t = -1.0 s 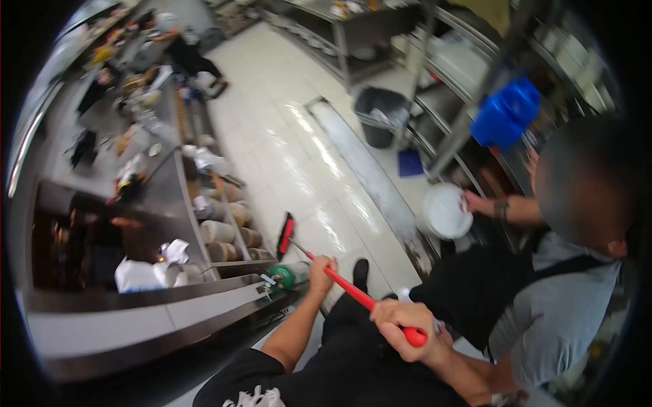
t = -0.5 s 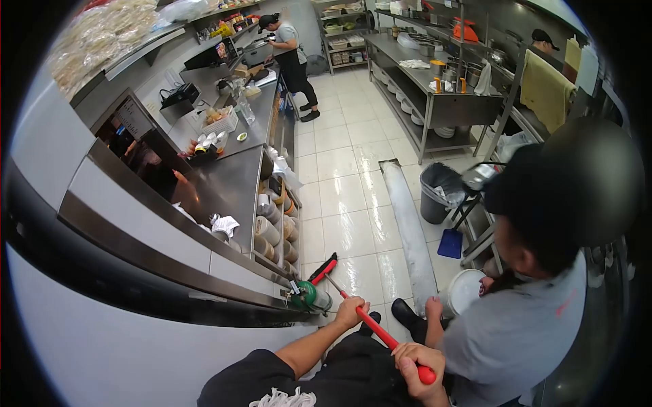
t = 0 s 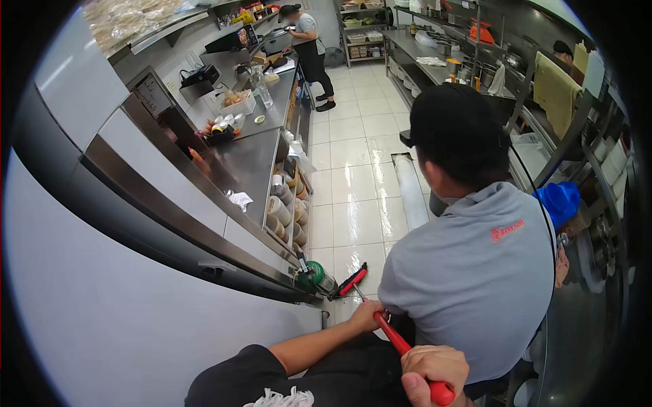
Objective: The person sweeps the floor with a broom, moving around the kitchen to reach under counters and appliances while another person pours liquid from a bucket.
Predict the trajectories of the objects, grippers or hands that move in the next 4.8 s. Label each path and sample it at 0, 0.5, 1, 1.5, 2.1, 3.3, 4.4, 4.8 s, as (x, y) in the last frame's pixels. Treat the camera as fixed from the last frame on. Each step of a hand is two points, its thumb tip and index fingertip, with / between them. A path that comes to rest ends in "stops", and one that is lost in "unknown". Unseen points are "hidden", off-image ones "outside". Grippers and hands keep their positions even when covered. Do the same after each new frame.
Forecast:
red-handled broom: (383, 325) (382, 344) (352, 365) (394, 399) outside outside outside outside
left hand: (386, 320)/(380, 318) (372, 345)/(376, 339) (362, 351)/(363, 347) (368, 370)/(368, 365) outside (384, 404)/(378, 402) outside outside
right hand: (412, 375)/(419, 386) (405, 350)/(420, 363) (395, 398)/outside outside outside outside unknown

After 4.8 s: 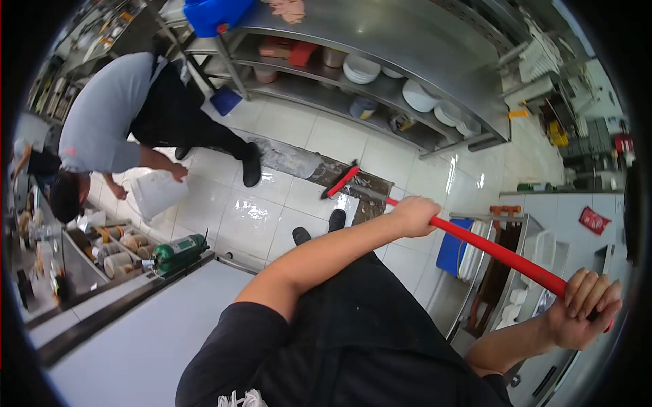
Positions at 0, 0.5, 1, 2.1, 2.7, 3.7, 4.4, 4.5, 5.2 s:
red-handled broom: (448, 227) (464, 197) (471, 150) (450, 148) (385, 352) (321, 352) (318, 340) (316, 342) (288, 340)
left hand: (432, 227)/(429, 219) (449, 203)/(449, 198) (455, 164)/(456, 159) (433, 149)/(419, 154) (396, 277)/(374, 285) (310, 277)/(306, 284) (309, 269)/(305, 272) (307, 270)/(302, 274) (279, 271)/(280, 275)
right hand: (614, 304)/(598, 309) (566, 266)/(549, 269) (594, 191)/(580, 197) unknown

